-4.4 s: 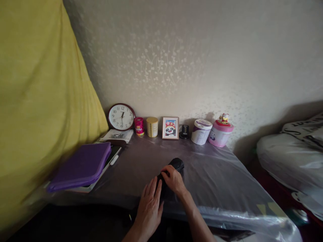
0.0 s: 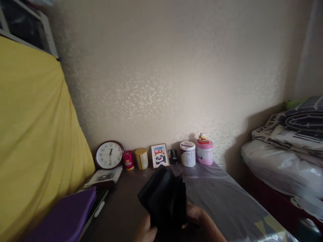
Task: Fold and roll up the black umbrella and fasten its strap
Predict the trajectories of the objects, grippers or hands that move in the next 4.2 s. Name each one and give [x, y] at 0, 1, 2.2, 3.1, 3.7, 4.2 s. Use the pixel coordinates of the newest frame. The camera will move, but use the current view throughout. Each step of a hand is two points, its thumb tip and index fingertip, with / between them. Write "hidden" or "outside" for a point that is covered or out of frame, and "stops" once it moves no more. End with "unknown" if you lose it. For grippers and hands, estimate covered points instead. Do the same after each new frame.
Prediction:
black folding umbrella: [166, 200] [173, 206] [173, 208] [174, 211] [174, 211] [176, 209]
left hand: [156, 228]/[158, 210] outside/[160, 215] [164, 237]/[168, 212] [165, 236]/[173, 215] [166, 240]/[173, 216] outside/[172, 214]
right hand: [176, 201]/[175, 203] [179, 191]/[171, 182] [160, 190]/[159, 193] [165, 186]/[164, 189] [163, 192]/[162, 195] [195, 193]/[196, 191]

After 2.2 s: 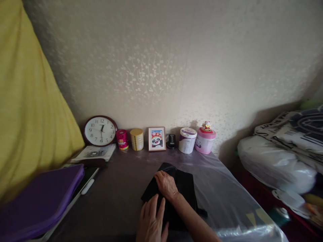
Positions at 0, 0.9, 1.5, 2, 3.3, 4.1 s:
left hand: [157, 220]/[164, 199] [158, 218]/[167, 200] [158, 221]/[167, 201] [159, 225]/[167, 199] [154, 227]/[157, 203] [155, 224]/[157, 200]
right hand: [156, 176]/[155, 178] [161, 172]/[160, 173] [160, 177]/[158, 180] [193, 182]/[193, 180] [156, 179]/[158, 172] [159, 193]/[153, 192]

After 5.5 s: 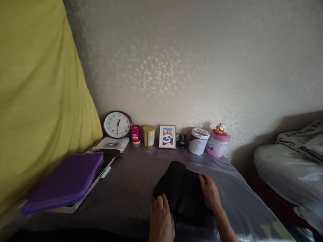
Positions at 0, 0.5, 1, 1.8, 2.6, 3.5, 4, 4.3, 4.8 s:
left hand: [167, 212]/[164, 195] [165, 212]/[164, 196] [165, 212]/[164, 196] [172, 209]/[173, 198] [165, 216]/[170, 192] [166, 219]/[170, 190] [163, 221]/[170, 190] stops
right hand: [200, 177]/[199, 175] [198, 194]/[198, 192] unknown

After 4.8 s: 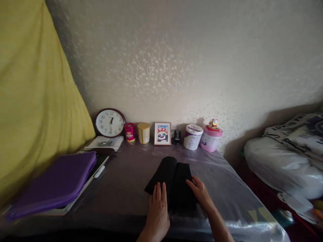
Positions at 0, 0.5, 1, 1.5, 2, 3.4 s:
left hand: [158, 214]/[164, 185] [161, 217]/[162, 189] [158, 207]/[159, 189] [166, 203]/[171, 187] [162, 202]/[171, 186] [156, 211]/[163, 183]
right hand: [186, 179]/[185, 178] [168, 166]/[169, 161] [161, 170]/[163, 164] [162, 171]/[159, 168] [171, 166]/[169, 160] [184, 169]/[180, 167]

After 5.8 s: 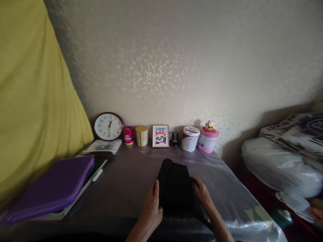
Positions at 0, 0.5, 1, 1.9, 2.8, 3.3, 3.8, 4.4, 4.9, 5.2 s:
black folding umbrella: [174, 186] [172, 186] [169, 186] [168, 186] [168, 187] [171, 187] [170, 185] [167, 186] stops
left hand: [156, 209]/[156, 181] [157, 210]/[156, 184] [157, 210]/[159, 184] [156, 208]/[165, 187] [155, 212]/[164, 189] [154, 217]/[162, 188] [154, 214]/[161, 186] [155, 215]/[161, 191] [156, 206]/[155, 191] [163, 201]/[167, 189]
right hand: [191, 183]/[187, 180] [181, 178]/[180, 177] unknown

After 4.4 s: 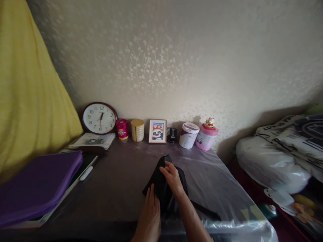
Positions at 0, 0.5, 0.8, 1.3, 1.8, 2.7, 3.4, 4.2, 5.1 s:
left hand: [151, 216]/[158, 190] [152, 208]/[152, 192] [161, 203]/[165, 190] [157, 207]/[162, 187] [150, 213]/[161, 186] [154, 214]/[160, 186] [152, 217]/[160, 186] [151, 217]/[159, 186] [149, 210]/[149, 193]
right hand: [161, 167]/[162, 163] [155, 171]/[156, 165] [154, 172]/[150, 174] [156, 177]/[151, 177] [159, 159]/[156, 161] [187, 182]/[184, 182] [185, 182]/[184, 180] [178, 170]/[176, 165] [154, 166]/[158, 159]

